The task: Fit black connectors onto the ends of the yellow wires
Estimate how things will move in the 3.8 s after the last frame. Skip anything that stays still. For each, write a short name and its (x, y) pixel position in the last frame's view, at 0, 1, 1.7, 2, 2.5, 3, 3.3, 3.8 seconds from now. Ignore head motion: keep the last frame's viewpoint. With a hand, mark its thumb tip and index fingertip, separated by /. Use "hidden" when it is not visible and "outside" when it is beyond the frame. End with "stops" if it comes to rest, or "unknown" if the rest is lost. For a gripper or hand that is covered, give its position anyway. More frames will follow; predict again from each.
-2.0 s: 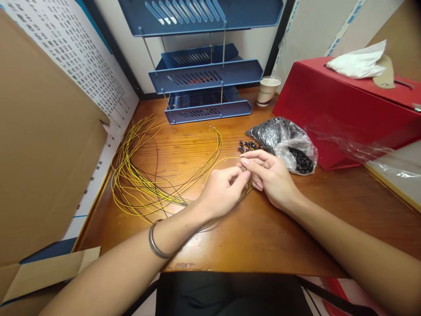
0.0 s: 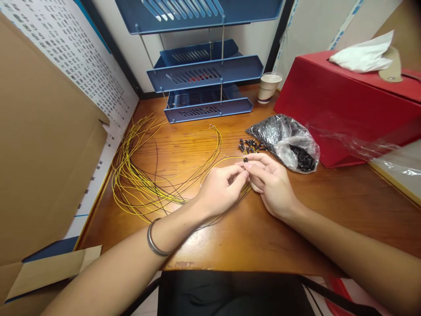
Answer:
yellow and black wire pair: (230, 158) (232, 145) (233, 146) (232, 146) (233, 149) (231, 150) (232, 148) (229, 142)
small black connector: (245, 160) (259, 150) (260, 150) (259, 151) (260, 151) (258, 153) (260, 151) (255, 155)
left hand: (249, 174)/(245, 189) (227, 165)/(224, 156) (199, 163)/(211, 156) (176, 142)/(181, 127) (230, 166)/(208, 173) (199, 139)/(185, 124) (180, 129)/(182, 119) (253, 169)/(259, 189)
right hand: (243, 164)/(246, 159) (257, 153)/(261, 148) (256, 154)/(260, 150) (256, 155)/(260, 150) (257, 155)/(261, 150) (256, 158)/(258, 152) (257, 155)/(261, 151) (252, 159)/(256, 155)

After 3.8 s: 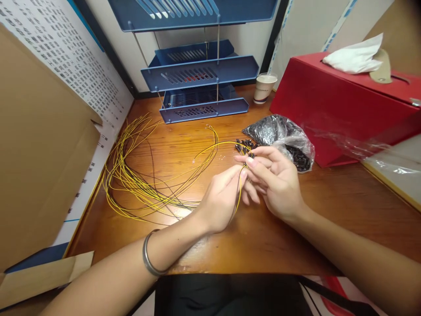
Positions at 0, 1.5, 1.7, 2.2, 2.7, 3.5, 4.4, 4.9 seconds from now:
yellow and black wire pair: (225, 142) (227, 149) (228, 147) (231, 142) (234, 133) (226, 148) (229, 138) (223, 150)
small black connector: (251, 155) (249, 156) (251, 154) (255, 149) (261, 143) (250, 155) (259, 149) (248, 156)
left hand: (250, 170)/(255, 189) (246, 167)/(253, 179) (250, 170)/(255, 178) (251, 170)/(253, 173) (251, 172)/(255, 177) (249, 169)/(251, 192) (249, 168)/(253, 185) (247, 167)/(248, 185)
right hand: (248, 159)/(253, 155) (243, 158)/(251, 157) (245, 157)/(251, 155) (249, 152)/(256, 151) (256, 147)/(263, 145) (243, 157)/(251, 154) (250, 152)/(258, 151) (240, 161)/(249, 158)

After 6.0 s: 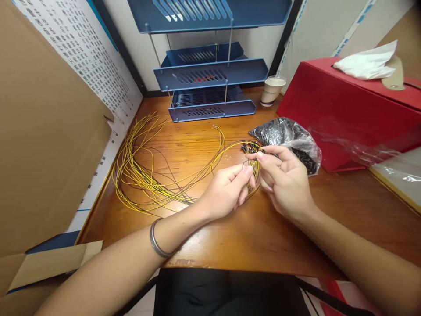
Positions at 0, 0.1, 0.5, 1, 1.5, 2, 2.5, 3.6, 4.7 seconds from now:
yellow and black wire pair: (236, 143) (235, 142) (235, 142) (231, 150) (233, 148) (234, 142) (230, 150) (237, 139) (239, 135)

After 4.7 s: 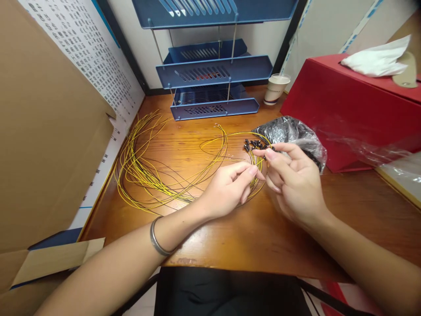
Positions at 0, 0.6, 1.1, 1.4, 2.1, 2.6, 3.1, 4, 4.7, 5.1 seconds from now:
yellow and black wire pair: (242, 133) (238, 156) (239, 152) (239, 146) (235, 138) (238, 150) (238, 155) (240, 152) (238, 141) (242, 147)
small black connector: (273, 148) (260, 156) (265, 153) (268, 153) (271, 150) (267, 153) (266, 155) (280, 145) (285, 142) (289, 140)
left hand: (258, 168)/(262, 182) (260, 167)/(257, 185) (260, 167)/(261, 183) (261, 167)/(262, 182) (259, 166)/(262, 180) (259, 166)/(261, 180) (259, 167)/(259, 182) (151, 167)/(151, 168) (150, 163)/(148, 165) (149, 161)/(144, 162)
right hand: (266, 152)/(271, 150) (255, 159)/(261, 156) (260, 157)/(265, 155) (262, 155)/(267, 153) (264, 155)/(269, 151) (260, 158)/(266, 154) (260, 158)/(266, 155) (272, 147)/(279, 146) (278, 143)/(285, 145) (283, 142)/(290, 143)

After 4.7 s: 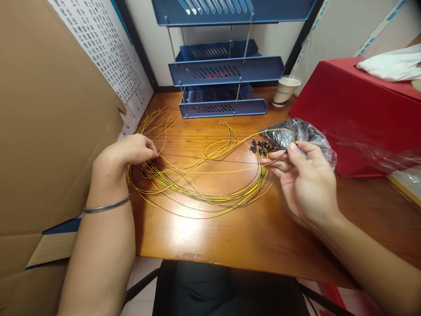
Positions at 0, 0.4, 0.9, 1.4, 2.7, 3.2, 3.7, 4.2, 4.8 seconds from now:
yellow and black wire pair: (247, 140) (251, 146) (252, 144) (264, 137) (250, 146) (246, 144) (249, 138) (244, 143) (243, 139)
small black connector: (295, 143) (300, 141) (291, 144) (280, 150) (277, 150) (277, 150) (282, 148) (276, 152) (277, 151)
left hand: (157, 158)/(155, 160) (156, 156)/(151, 157) (234, 186)/(233, 188) (279, 152)/(273, 160) (271, 167)/(272, 177) (272, 166)/(272, 178) (272, 171)/(270, 176) (269, 170)/(270, 174) (267, 168)/(266, 174)
right hand: (289, 144)/(295, 146) (294, 142)/(301, 144) (284, 144)/(291, 145) (282, 145)/(287, 147) (272, 150)/(280, 154) (273, 150)/(281, 154) (276, 150)/(283, 153) (272, 151)/(279, 154) (271, 152)/(279, 153)

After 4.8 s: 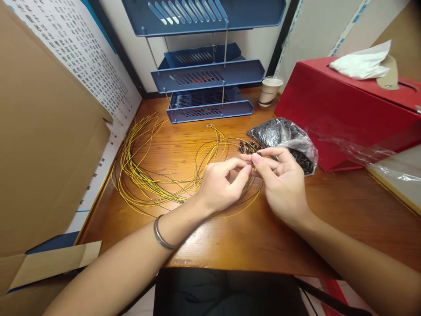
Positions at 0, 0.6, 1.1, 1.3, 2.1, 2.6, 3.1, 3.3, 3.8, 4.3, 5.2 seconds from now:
yellow and black wire pair: (227, 143) (227, 145) (224, 142) (228, 138) (224, 146) (222, 149) (225, 147) (216, 155) (211, 144) (245, 164) (251, 165)
small black connector: (258, 154) (260, 154) (258, 155) (267, 151) (267, 152) (265, 153) (273, 146) (259, 157) (258, 154) (272, 142) (285, 134)
left hand: (251, 170)/(252, 175) (251, 169)/(252, 173) (251, 169)/(253, 171) (252, 169)/(252, 172) (252, 170)/(253, 172) (252, 170)/(252, 173) (251, 171)/(253, 173) (251, 171)/(253, 172) (250, 168)/(252, 168) (213, 238)/(206, 243) (193, 195)/(185, 196)
right hand: (252, 155)/(260, 155) (254, 154)/(262, 155) (252, 155)/(253, 150) (257, 153)/(257, 150) (259, 153)/(257, 150) (256, 152)/(254, 153) (266, 148)/(262, 148) (254, 155)/(252, 155) (252, 155)/(252, 156) (268, 140)/(265, 144) (281, 133)/(277, 136)

